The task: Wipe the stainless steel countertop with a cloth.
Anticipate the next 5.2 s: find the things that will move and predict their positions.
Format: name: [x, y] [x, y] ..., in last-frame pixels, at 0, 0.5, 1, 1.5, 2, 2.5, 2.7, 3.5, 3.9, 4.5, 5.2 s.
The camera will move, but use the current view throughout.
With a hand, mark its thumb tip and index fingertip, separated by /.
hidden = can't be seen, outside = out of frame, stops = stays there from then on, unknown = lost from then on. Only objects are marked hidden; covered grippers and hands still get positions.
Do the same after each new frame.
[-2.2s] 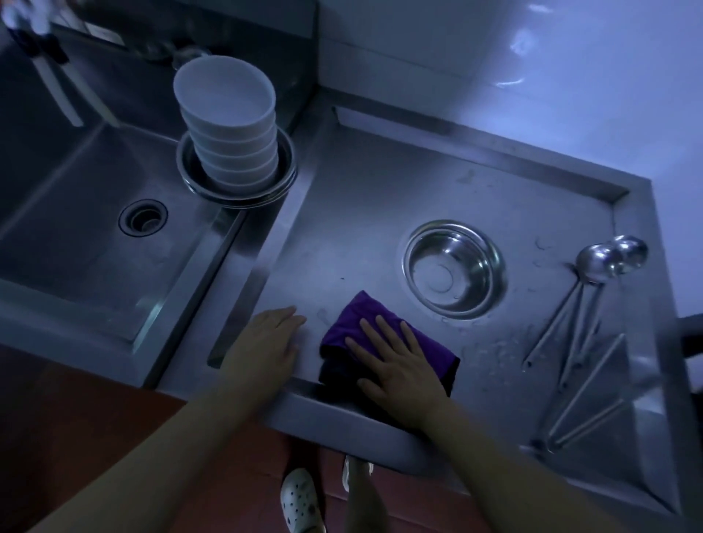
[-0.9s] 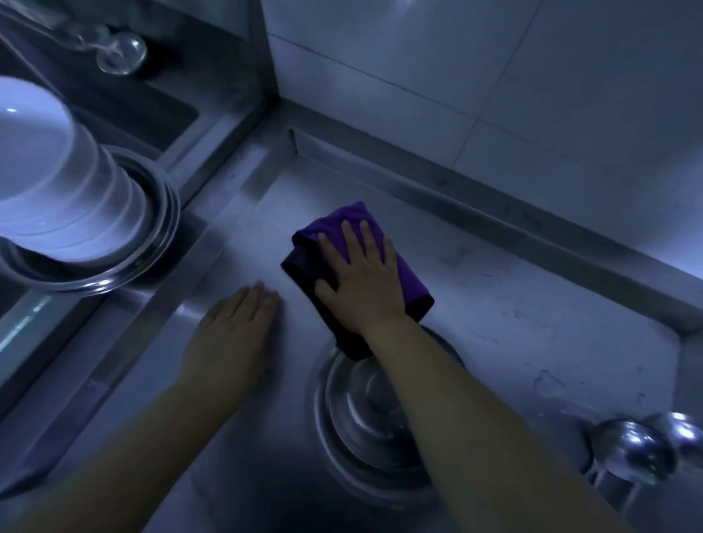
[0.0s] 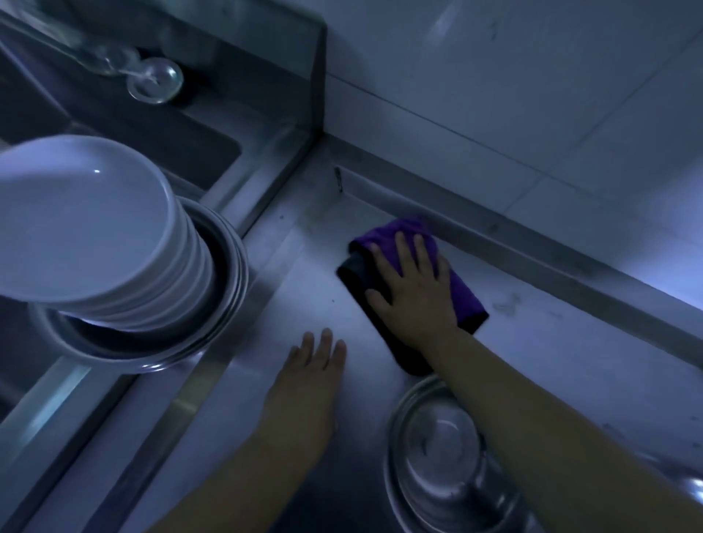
purple and black cloth: [411, 290] [352, 236] [456, 290] [572, 346] [532, 388] [516, 430] [503, 443] [463, 460] [444, 422] [425, 420] [433, 453]
left hand: [332, 398]/[341, 327] [331, 401]/[343, 328] [439, 385]/[438, 323] [494, 418]/[499, 356] [455, 466]/[465, 410] outside/[396, 513] outside/[401, 526] outside/[407, 532] outside/[411, 532] outside [429, 521]/[429, 444]
right hand: [370, 290]/[376, 242] [322, 239]/[333, 193] [466, 294]/[478, 251] [596, 343]/[641, 313] [555, 405]/[587, 365] [539, 491]/[530, 438] [515, 492]/[497, 452] [446, 499]/[425, 479] [460, 438]/[448, 404] [453, 465]/[421, 443] [462, 527]/[429, 510]

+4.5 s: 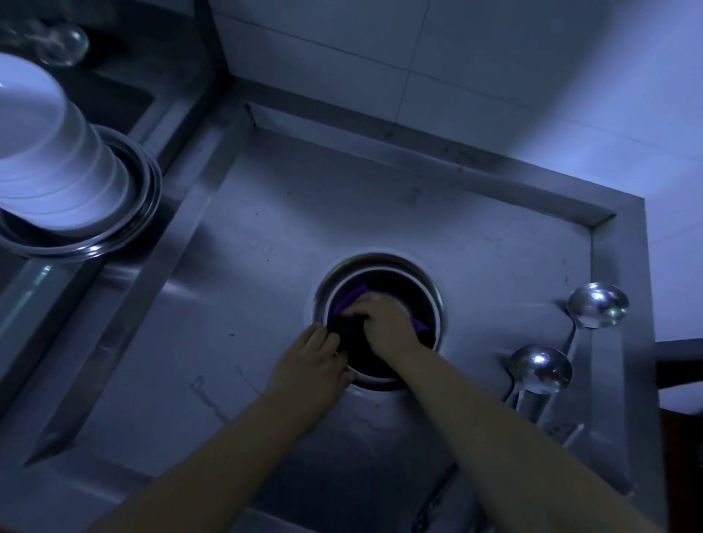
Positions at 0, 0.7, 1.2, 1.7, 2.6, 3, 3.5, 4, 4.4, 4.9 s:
purple and black cloth: [376, 326] [384, 351] [438, 320] [318, 419] [398, 447] [363, 437] stops
stack of white bowls in steel basins: [64, 167] [64, 167] [64, 167] [64, 167] [64, 167] [64, 167] [77, 174] [148, 152] [259, 152] [278, 135]
left hand: [350, 371]/[334, 374] [347, 355]/[348, 308] [347, 345]/[342, 321] [263, 342]/[268, 303] [79, 396]/[104, 343] outside outside [52, 153]/[68, 134] [184, 139]/[195, 121] [212, 119]/[220, 98]
right hand: [371, 322]/[345, 313] [374, 357]/[351, 353] [404, 334]/[392, 323] [267, 460]/[273, 411] [297, 414]/[342, 376] [132, 222]/[155, 196] [131, 168]/[139, 179] [195, 155]/[188, 168] [292, 163]/[284, 169] [308, 147]/[299, 152]

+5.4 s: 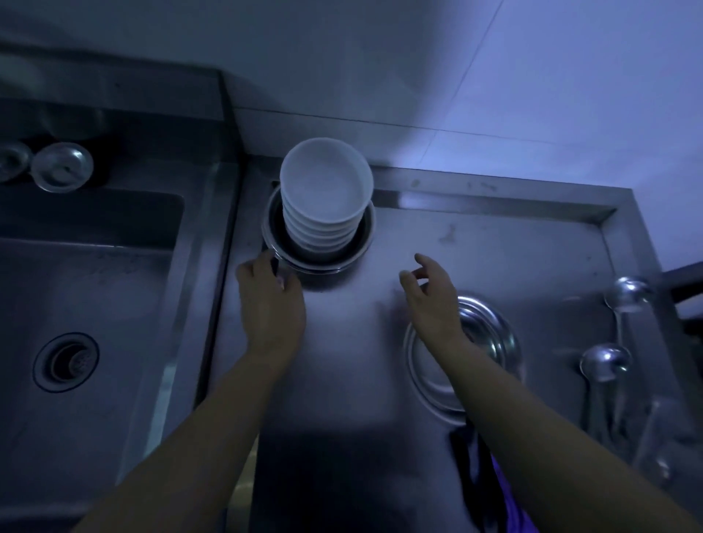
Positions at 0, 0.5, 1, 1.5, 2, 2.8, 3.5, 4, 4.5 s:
long steel ladle: [600, 385] [600, 385] [600, 385] [599, 378] [595, 360] [603, 317] [605, 329] [460, 416] [287, 435]
shorter steel ladle: [623, 313] [623, 313] [623, 313] [623, 313] [623, 313] [623, 313] [620, 330] [475, 416] [294, 433]
steel tongs: [650, 445] [650, 445] [625, 473] [633, 433] [664, 458] [666, 461] [661, 460] [564, 465] [374, 441]
left hand: [286, 277]/[274, 252] [485, 391]/[483, 358] [615, 438]/[593, 437] [628, 410]/[604, 425] [598, 392]/[607, 409] [625, 337]/[607, 340] [611, 359]/[610, 364] [474, 486]/[471, 495] [288, 493]/[287, 520]
right hand: [403, 271]/[413, 254] [585, 424]/[582, 395] [654, 480]/[684, 489] [682, 432]/[699, 439] outside outside outside [611, 470]/[613, 441] [403, 451]/[394, 424]

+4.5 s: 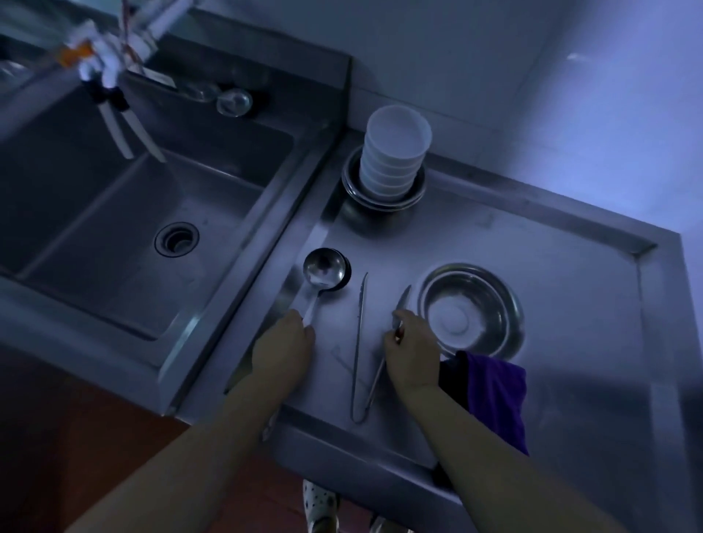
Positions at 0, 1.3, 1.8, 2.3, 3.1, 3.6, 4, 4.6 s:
purple and black cloth: [483, 407] [413, 398] [542, 453] [556, 340] [551, 252] [608, 302] [614, 419] [567, 404]
long steel ladle: [313, 302] [320, 288] stops
steel tongs: [373, 346] [353, 318] [348, 325] stops
left hand: [303, 325]/[297, 338] [362, 348]/[361, 337] [443, 370]/[447, 357] [512, 361]/[508, 317] [539, 328]/[558, 287] [528, 348]/[555, 295] [520, 365]/[518, 338] [416, 416]/[416, 384]
right hand: [394, 333]/[393, 313] [377, 390]/[398, 351] [509, 446]/[522, 408] [530, 334]/[535, 300] [536, 252]/[535, 225] [587, 295]/[599, 267] [586, 411]/[594, 374] [533, 385]/[559, 357]

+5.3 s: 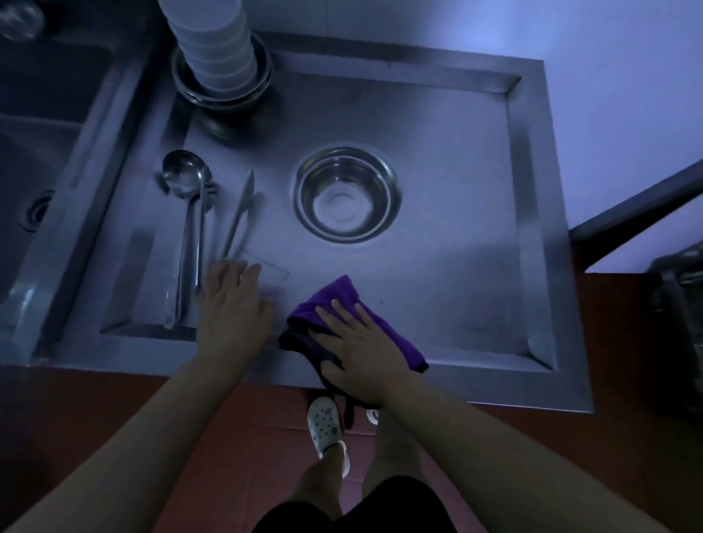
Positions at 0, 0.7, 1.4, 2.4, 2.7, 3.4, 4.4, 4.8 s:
purple and black cloth: [349, 341] [493, 340] [269, 343] [500, 297] [488, 212] [492, 111] [541, 278] [522, 326]
left hand: [257, 304]/[248, 275] [332, 318]/[326, 279] [218, 321]/[206, 287] [421, 268]/[424, 224] [430, 220]/[433, 166] [433, 185]/[429, 159] [434, 240]/[435, 200] [356, 291]/[350, 250]
right hand: [322, 361]/[308, 325] [452, 332]/[475, 291] [218, 369]/[222, 320] [463, 298]/[482, 254] [455, 216]/[463, 181] [472, 114]/[472, 84] [517, 283]/[520, 248] [487, 325]/[504, 285]

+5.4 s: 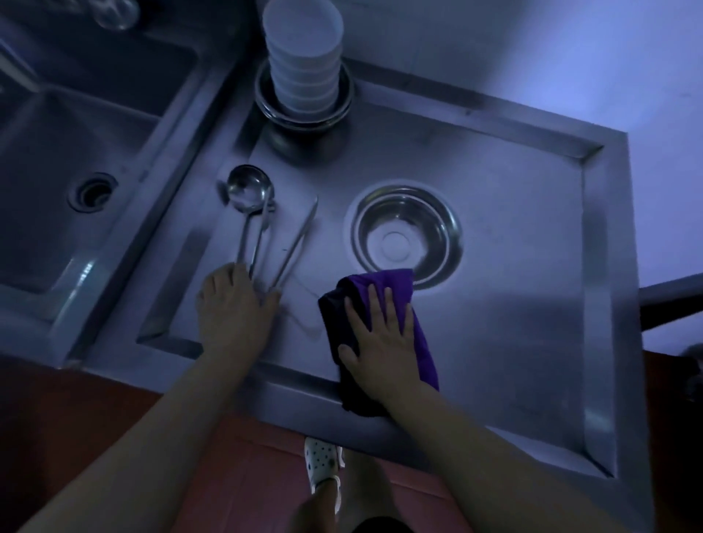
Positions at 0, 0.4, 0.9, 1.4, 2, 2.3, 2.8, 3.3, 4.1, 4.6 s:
purple and black cloth: [377, 337] [368, 309] [349, 275] [308, 188] [217, 245] [184, 294] [231, 158] [200, 213] [232, 352] [402, 391]
long steel ladle: [245, 220] [247, 222] [233, 208] [130, 178] [83, 180] [57, 172] [67, 169] [61, 163] [145, 169] [307, 225]
shorter steel ladle: [248, 217] [250, 214] [242, 189] [136, 156] [78, 164] [52, 152] [58, 148] [52, 148] [150, 161] [332, 224]
steel tongs: [278, 247] [277, 248] [260, 235] [157, 207] [103, 212] [80, 197] [86, 195] [79, 191] [166, 206] [329, 266]
left hand: [269, 295]/[237, 275] [251, 262]/[232, 264] [228, 241]/[217, 246] [107, 214]/[88, 221] [39, 221]/[21, 229] [15, 209]/[2, 220] [21, 207]/[5, 218] [8, 203]/outside [102, 218]/[80, 226] [300, 278]/[282, 282]
right hand: [344, 345]/[351, 296] [337, 321]/[337, 274] [319, 284]/[322, 242] [273, 184]/[290, 151] [182, 241]/[209, 207] [140, 301]/[171, 253] [206, 156]/[222, 118] [173, 218]/[181, 186] [196, 372]/[202, 347] [370, 409]/[369, 392]

